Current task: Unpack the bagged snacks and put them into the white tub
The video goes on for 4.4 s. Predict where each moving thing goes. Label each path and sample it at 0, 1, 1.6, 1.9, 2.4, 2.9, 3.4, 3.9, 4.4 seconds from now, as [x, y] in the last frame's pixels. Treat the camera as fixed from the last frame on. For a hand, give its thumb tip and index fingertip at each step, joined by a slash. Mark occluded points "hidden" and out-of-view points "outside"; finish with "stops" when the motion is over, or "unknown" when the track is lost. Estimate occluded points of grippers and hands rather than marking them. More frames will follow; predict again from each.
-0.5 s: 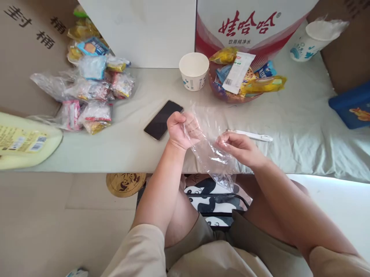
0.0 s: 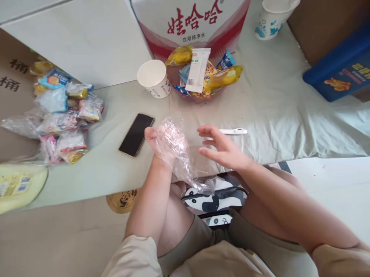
clear plastic bag: [180, 154] [191, 163] [209, 135] [200, 135] [200, 136] [201, 188] [205, 139] [196, 157] [200, 144]
left hand: [149, 117]/[161, 137] [146, 119]/[149, 143] [185, 127]/[180, 128] [159, 127]/[152, 126] [169, 135]/[167, 134] [182, 138]/[175, 144] [192, 148]/[198, 123] [180, 132]/[180, 133] [188, 131]/[186, 129]
right hand: [197, 150]/[196, 133] [197, 144]/[203, 144] [225, 121]/[217, 122] [239, 109]/[237, 106] [235, 122]/[234, 124] [215, 138]/[209, 135] [201, 142]/[204, 142] [224, 134]/[217, 142] [206, 142]/[208, 128]

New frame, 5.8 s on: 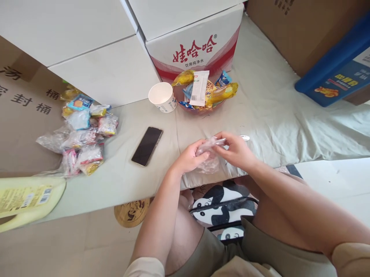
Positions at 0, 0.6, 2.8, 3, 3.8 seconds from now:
clear plastic bag: [209, 153] [194, 144] hidden hidden hidden
clear plastic bag: [78, 119] [78, 119] [132, 100] [188, 130] [188, 125]
blue cracker packet: [80, 119] [80, 119] [133, 101] [188, 132] [184, 125]
white utility knife: [243, 138] [243, 138] [243, 138] [239, 137] [222, 131]
left hand: [213, 153]/[212, 147] [191, 141]/[197, 141] [164, 146]/[163, 155] [175, 146]/[177, 139] [190, 131]/[181, 123]
right hand: [213, 146]/[213, 140] [196, 148]/[195, 136] [139, 118]/[136, 112] [193, 137]/[197, 135] [225, 137]/[222, 138]

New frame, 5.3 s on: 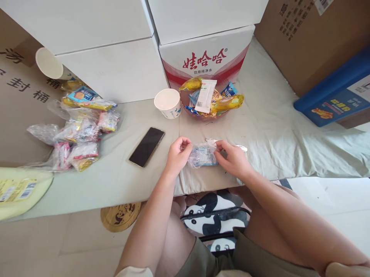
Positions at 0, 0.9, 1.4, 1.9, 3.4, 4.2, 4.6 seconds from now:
left hand: [193, 145]/[191, 146] [205, 154]/[202, 152] [202, 162]/[205, 156] [201, 157]/[202, 152] [184, 152]/[180, 160] [185, 152]/[181, 159] [187, 154]/[184, 162]
right hand: [216, 152]/[213, 150] [216, 155]/[220, 158] [216, 155]/[219, 159] [215, 155]/[221, 160] [214, 154]/[221, 159] [213, 155]/[219, 160] [212, 156]/[217, 161]

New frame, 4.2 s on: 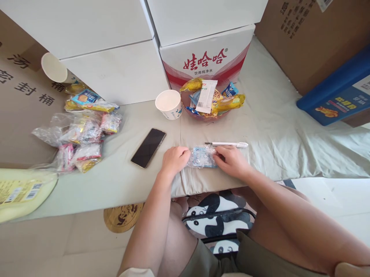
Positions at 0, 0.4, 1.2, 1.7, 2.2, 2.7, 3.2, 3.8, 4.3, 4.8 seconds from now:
clear plastic bag: [201, 158] [202, 158] [203, 153] [200, 156] [197, 161] [196, 160] [200, 154] [200, 149] [199, 147] [192, 149]
blue cracker packet: [202, 157] [203, 157] [205, 153] [208, 155] [210, 157] [209, 154] [211, 150] [217, 153] [230, 144] [274, 128]
left hand: [186, 153]/[183, 160] [189, 155]/[186, 162] [174, 142]/[177, 137] [188, 150]/[187, 143] [184, 154]/[183, 154] [199, 161]/[190, 149] [200, 157]/[187, 159] [197, 155]/[189, 156] [179, 147]/[177, 146] [171, 146]/[167, 146]
right hand: [215, 155]/[221, 161] [214, 157]/[219, 162] [232, 150]/[224, 135] [227, 148]/[229, 151] [223, 160]/[218, 157] [215, 167]/[211, 163] [217, 158]/[218, 153] [215, 159]/[213, 152] [233, 140]/[227, 141] [280, 122]/[277, 130]

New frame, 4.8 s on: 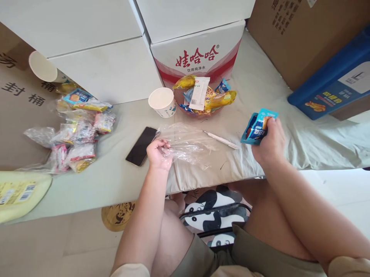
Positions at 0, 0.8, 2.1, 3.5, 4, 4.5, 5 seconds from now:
clear plastic bag: [185, 146] [183, 144] [185, 148] [193, 143] [194, 141] [195, 143] [194, 146]
blue cracker packet: [263, 123] [226, 123] [207, 90] stops
blue cracker packet: [250, 132] [224, 136] [206, 115] [192, 100] stops
left hand: [164, 144]/[160, 144] [160, 144]/[156, 145] [156, 148]/[152, 148] [173, 137]/[171, 137] [171, 137]/[160, 133] [176, 140]/[169, 135] [177, 141]/[171, 136]
right hand: [269, 117]/[266, 126] [228, 122]/[231, 122] [207, 119]/[214, 121] [201, 133]/[205, 136] [209, 131]/[210, 135] [207, 132]/[208, 138] [204, 136]/[206, 142]

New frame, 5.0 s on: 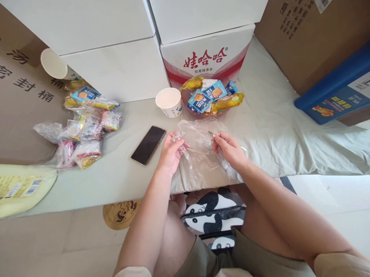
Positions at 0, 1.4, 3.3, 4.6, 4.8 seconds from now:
clear plastic bag: [201, 146] [200, 142] [218, 162] [204, 160] [206, 158]
left hand: [185, 140]/[178, 135] [185, 142]/[182, 136] [189, 151]/[183, 146] [206, 147]/[204, 142] [199, 144]/[196, 142]
right hand: [212, 136]/[213, 143] [220, 131]/[219, 138] [222, 138]/[216, 141] [204, 154]/[205, 150] [208, 148]/[211, 149]

